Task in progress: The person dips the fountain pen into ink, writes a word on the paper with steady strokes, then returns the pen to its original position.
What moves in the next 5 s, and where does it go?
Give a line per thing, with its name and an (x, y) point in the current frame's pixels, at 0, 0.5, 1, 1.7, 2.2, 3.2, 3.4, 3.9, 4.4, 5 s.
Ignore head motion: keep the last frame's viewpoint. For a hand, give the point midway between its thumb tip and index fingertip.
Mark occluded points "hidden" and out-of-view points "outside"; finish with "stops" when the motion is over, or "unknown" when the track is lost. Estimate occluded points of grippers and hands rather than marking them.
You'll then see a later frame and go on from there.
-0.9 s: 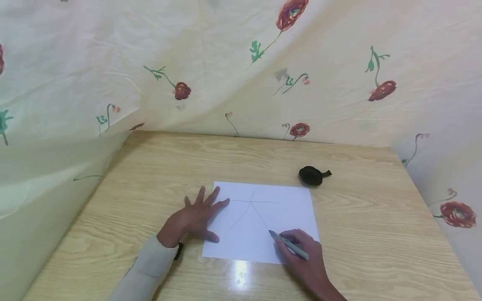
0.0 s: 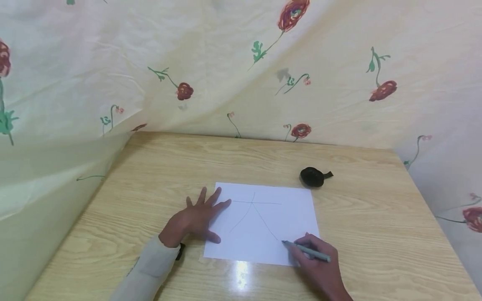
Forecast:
grey fountain pen: (307, 251) (310, 248) (310, 245) (342, 222) (344, 201) (336, 187) (335, 186) (335, 187) (331, 188) (330, 187)
right hand: (301, 247) (306, 243) (306, 238) (343, 216) (351, 196) (345, 186) (343, 186) (342, 188) (341, 193) (341, 194)

